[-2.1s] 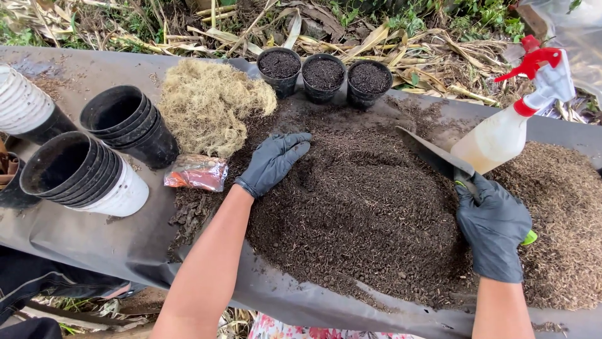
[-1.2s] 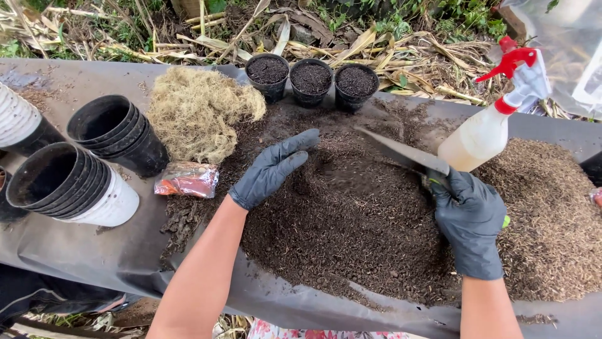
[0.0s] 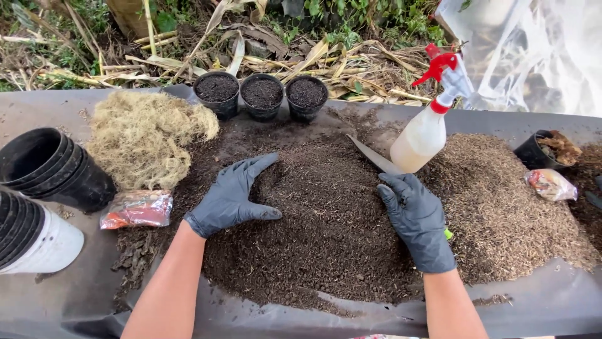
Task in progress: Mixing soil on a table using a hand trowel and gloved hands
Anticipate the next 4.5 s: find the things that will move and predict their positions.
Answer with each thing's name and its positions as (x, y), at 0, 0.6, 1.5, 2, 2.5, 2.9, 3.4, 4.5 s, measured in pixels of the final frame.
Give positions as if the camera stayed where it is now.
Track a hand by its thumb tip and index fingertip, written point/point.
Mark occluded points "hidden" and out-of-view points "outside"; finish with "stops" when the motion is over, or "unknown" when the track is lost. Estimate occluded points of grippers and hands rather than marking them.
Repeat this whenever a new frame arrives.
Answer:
pile of dark soil mix: (310, 218) (308, 220) (293, 221) (292, 221) (301, 218) (309, 217) stops
left hand: (285, 215)/(279, 149) (280, 208)/(275, 158) (265, 174)/(265, 158) (285, 225)/(280, 158) (276, 194)/(284, 164) (272, 188)/(270, 161) (281, 179)/(284, 156) (285, 193)/(279, 156)
right hand: (381, 187)/(383, 177) (381, 187)/(383, 170) (310, 162)/(317, 144) (297, 235)/(282, 184) (336, 186)/(319, 169) (340, 173)/(342, 163) (346, 183)/(329, 156) (353, 178)/(349, 178)

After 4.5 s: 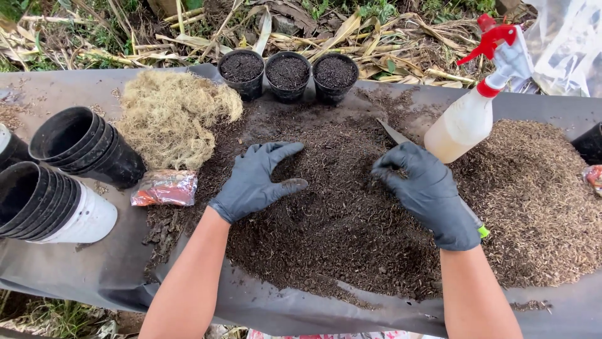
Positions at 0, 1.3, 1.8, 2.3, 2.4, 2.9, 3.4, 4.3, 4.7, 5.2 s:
hand trowel with green-tipped handle: (428, 172) (428, 172) (428, 172) (437, 183) (448, 187) (472, 272) (416, 268) (343, 270) (383, 207) (372, 201)
left hand: (307, 180)/(302, 140) (302, 184)/(296, 131) (268, 144)/(271, 128) (258, 195)/(251, 156) (256, 232)/(232, 174) (262, 295)/(221, 238) (283, 247)/(238, 187) (247, 256)/(220, 212) (282, 221)/(254, 172) (332, 189)/(307, 130)
right hand: (380, 167)/(375, 167) (354, 183)/(368, 134) (376, 178)/(385, 140) (448, 203)/(448, 195) (452, 194)/(454, 205) (473, 286)/(481, 264) (422, 274)/(432, 254) (355, 289)/(358, 261) (387, 225)/(395, 201) (368, 219)/(383, 221)

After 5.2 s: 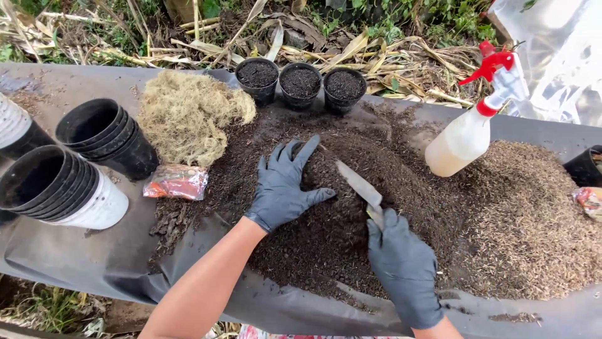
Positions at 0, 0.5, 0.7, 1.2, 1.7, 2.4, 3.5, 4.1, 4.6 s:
hand trowel with green-tipped handle: (374, 204) (362, 192) (399, 168) (374, 136) (373, 174) (451, 225) (449, 217) stops
pile of dark soil mix: (337, 207) (335, 205) (332, 208) (334, 207) (332, 220) (333, 214) (332, 211) (327, 211) (327, 206)
left hand: (337, 191)/(317, 134) (309, 192)/(295, 134) (299, 183)/(296, 150) (262, 144)/(271, 130) (282, 154)/(293, 142) (274, 227)/(227, 180) (313, 193)/(300, 156) (299, 230)/(292, 170) (284, 235)/(276, 184)
right hand: (369, 222)/(383, 226) (361, 202)/(376, 211) (401, 188)/(411, 173) (382, 152)/(383, 140) (400, 172)/(384, 154) (453, 238)/(462, 220) (347, 207)/(346, 163) (348, 229)/(343, 183) (380, 212)/(361, 194)

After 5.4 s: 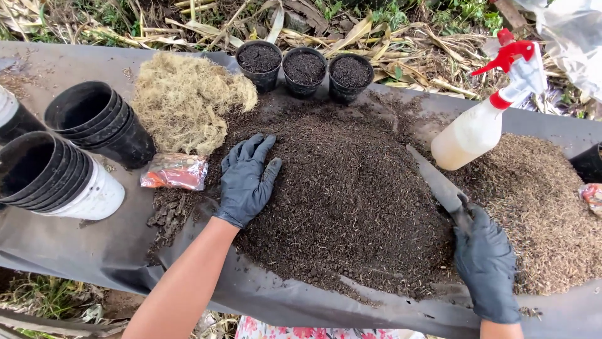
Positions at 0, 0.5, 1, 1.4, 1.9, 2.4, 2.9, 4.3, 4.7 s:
hand trowel with green-tipped handle: (458, 209) (473, 226) (425, 189) (476, 205) (441, 199) (512, 279) (454, 224) (426, 171) (393, 122)
left hand: (278, 162)/(273, 137) (278, 164)/(274, 140) (277, 163)/(272, 141) (277, 162)/(272, 141) (277, 163)/(272, 141) (277, 163)/(273, 141) (280, 163)/(274, 141) (265, 165)/(263, 128) (255, 154)/(245, 128)
right hand: (465, 223)/(460, 213) (469, 239)/(479, 234) (426, 211)/(432, 183) (472, 222)/(480, 218) (444, 216)/(440, 201) (532, 295)/(513, 265) (470, 233)/(451, 214) (448, 181)/(422, 160) (392, 128)/(403, 117)

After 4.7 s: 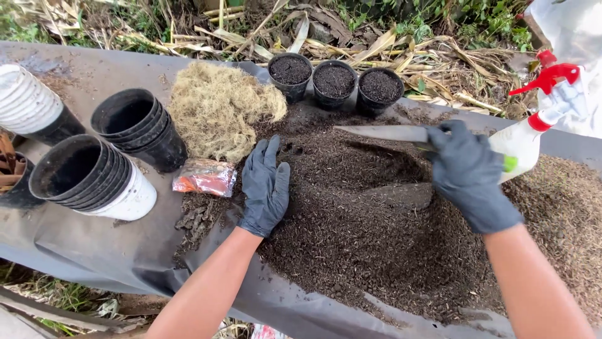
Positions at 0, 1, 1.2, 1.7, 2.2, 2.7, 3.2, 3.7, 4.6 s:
hand trowel with green-tipped handle: (426, 138) (447, 146) (455, 163) (432, 157) (398, 146) (434, 185) (480, 173) (425, 162) (408, 148)
left hand: (285, 165)/(275, 137) (288, 143)/(287, 121) (293, 152)/(287, 129) (290, 152)/(286, 129) (284, 149)/(287, 127) (328, 191)/(331, 150) (319, 178)/(322, 154) (289, 157)/(289, 130) (293, 156)/(309, 142)
right hand: (422, 144)/(434, 134) (449, 150)/(463, 163) (460, 168)/(474, 183) (435, 164)/(434, 155) (402, 160)/(403, 142) (457, 192)/(434, 166) (478, 183)/(495, 190) (425, 175)/(424, 162) (413, 153)/(404, 137)

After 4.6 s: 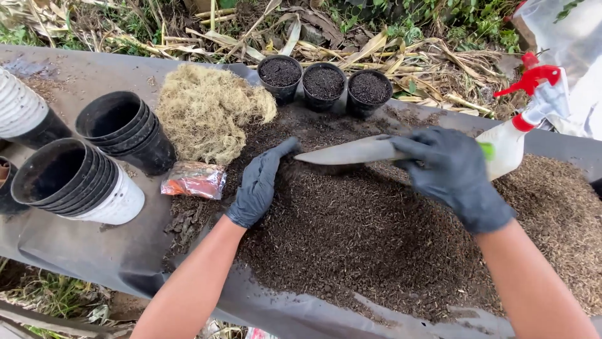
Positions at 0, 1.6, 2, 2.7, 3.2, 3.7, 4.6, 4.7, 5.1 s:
hand trowel with green-tipped handle: (395, 149) (403, 214) (380, 316) (424, 218) (467, 216) (406, 188) (426, 181) (407, 187) (458, 195)
pile of dark soil mix: (348, 218) (345, 218) (350, 215) (361, 226) (362, 226) (350, 222) (355, 222) (357, 221) (362, 219)
left hand: (280, 157)/(297, 143) (281, 154)/(304, 141) (288, 163)/(308, 146) (330, 208)/(337, 176) (287, 195)/(302, 194) (299, 167)/(300, 140) (308, 156)/(317, 134) (308, 158)/(317, 139) (320, 207)/(322, 148)
right hand: (399, 154)/(391, 138) (400, 238)/(400, 211) (394, 305)/(386, 304) (431, 225)/(429, 211) (466, 223)/(464, 211) (415, 199)/(409, 184) (428, 189)/(427, 172) (424, 195)/(412, 178) (478, 199)/(458, 188)

